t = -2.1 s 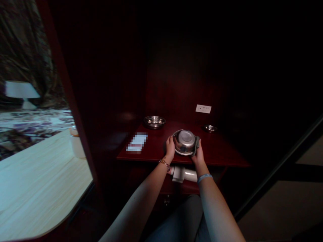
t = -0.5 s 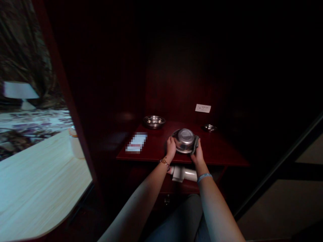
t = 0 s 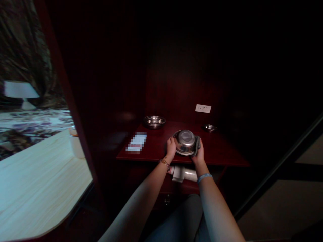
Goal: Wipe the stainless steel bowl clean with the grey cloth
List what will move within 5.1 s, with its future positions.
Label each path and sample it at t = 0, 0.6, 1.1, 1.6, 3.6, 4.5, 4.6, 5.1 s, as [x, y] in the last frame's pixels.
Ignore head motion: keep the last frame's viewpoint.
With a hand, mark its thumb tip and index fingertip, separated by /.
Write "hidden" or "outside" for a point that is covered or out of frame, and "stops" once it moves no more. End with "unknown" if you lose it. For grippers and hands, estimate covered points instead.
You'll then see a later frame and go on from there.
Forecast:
left hand: [173, 137]/[175, 141] [173, 136]/[176, 138] [174, 135]/[178, 140] [172, 136]/[175, 141] [174, 136]/[177, 141] [172, 137]/[175, 139] [172, 137]/[175, 140] [179, 136]/[182, 141]

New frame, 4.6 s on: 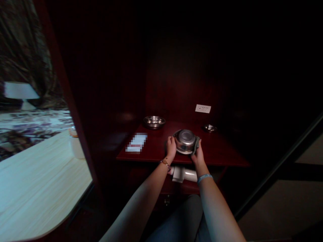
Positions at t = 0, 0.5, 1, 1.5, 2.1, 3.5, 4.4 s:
left hand: [172, 138]/[175, 140] [179, 136]/[182, 141] stops

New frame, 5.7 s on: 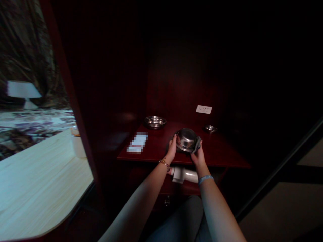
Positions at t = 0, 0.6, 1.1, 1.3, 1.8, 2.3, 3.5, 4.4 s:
stainless steel bowl: [186, 141] [182, 140] [177, 138] [178, 139] [180, 141] [181, 142] [178, 144] [179, 140]
grey cloth: [197, 144] [193, 145] [199, 143] [199, 142] [190, 140] [191, 141] [172, 136] [195, 139]
left hand: [176, 135]/[180, 138] [170, 135]/[174, 138] [164, 137]/[169, 137] [165, 136]/[170, 137] [168, 135]/[173, 137] [171, 135]/[176, 138] [173, 138]/[174, 139] [166, 136]/[171, 136]
right hand: [200, 140]/[193, 137] [197, 139]/[190, 137] [209, 146]/[203, 139] [208, 144]/[203, 138] [195, 140]/[194, 135] [193, 141]/[195, 137] [173, 144]/[170, 137] [199, 137]/[198, 130]

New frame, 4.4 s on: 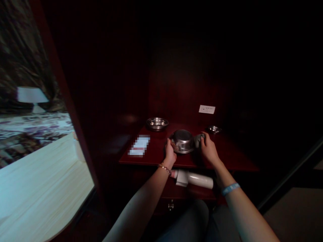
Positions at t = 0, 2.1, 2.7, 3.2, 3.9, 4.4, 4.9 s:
stainless steel bowl: [182, 142] [182, 131] [182, 134] stops
grey cloth: [199, 141] [232, 141] [228, 135] [212, 130] [204, 134] [196, 148] [194, 149]
stainless steel bowl: [214, 130] [214, 130] [211, 127] [188, 126] [183, 131] stops
left hand: [168, 138]/[174, 137] [177, 132]/[178, 132] [175, 132]/[177, 134] [174, 131]/[180, 132] stops
right hand: [203, 138]/[202, 131] [220, 135]/[217, 131] [217, 132]/[213, 132] [196, 134]/[194, 135] [187, 139]/[189, 141] [191, 133]/[191, 135] [190, 136]/[190, 132]

